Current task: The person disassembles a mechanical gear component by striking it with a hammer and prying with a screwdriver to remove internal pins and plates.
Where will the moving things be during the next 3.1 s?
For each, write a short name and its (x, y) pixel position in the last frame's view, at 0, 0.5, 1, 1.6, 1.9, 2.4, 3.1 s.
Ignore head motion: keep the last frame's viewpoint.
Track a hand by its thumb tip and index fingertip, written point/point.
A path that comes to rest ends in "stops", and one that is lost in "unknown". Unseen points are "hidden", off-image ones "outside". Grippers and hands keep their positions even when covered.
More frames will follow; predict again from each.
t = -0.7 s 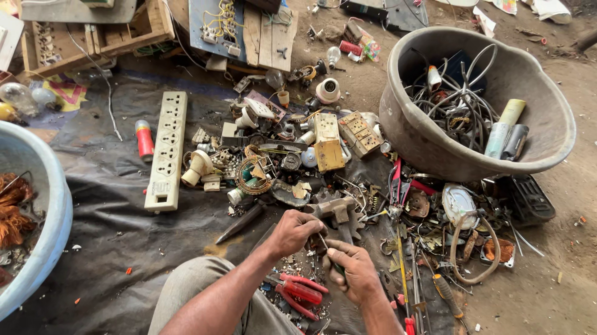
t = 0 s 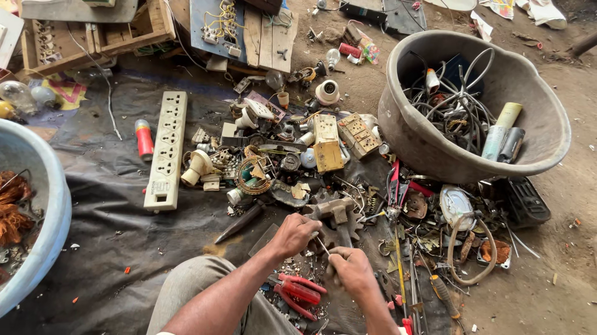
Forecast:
left hand: (317, 222)/(307, 240) (312, 217)/(312, 237) (310, 214)/(313, 234) stops
right hand: (330, 255)/(324, 256) (327, 253)/(332, 249) (322, 254)/(333, 243) (324, 253)/(334, 245) (327, 255)/(335, 247) (326, 253)/(338, 241) (327, 250)/(340, 239)

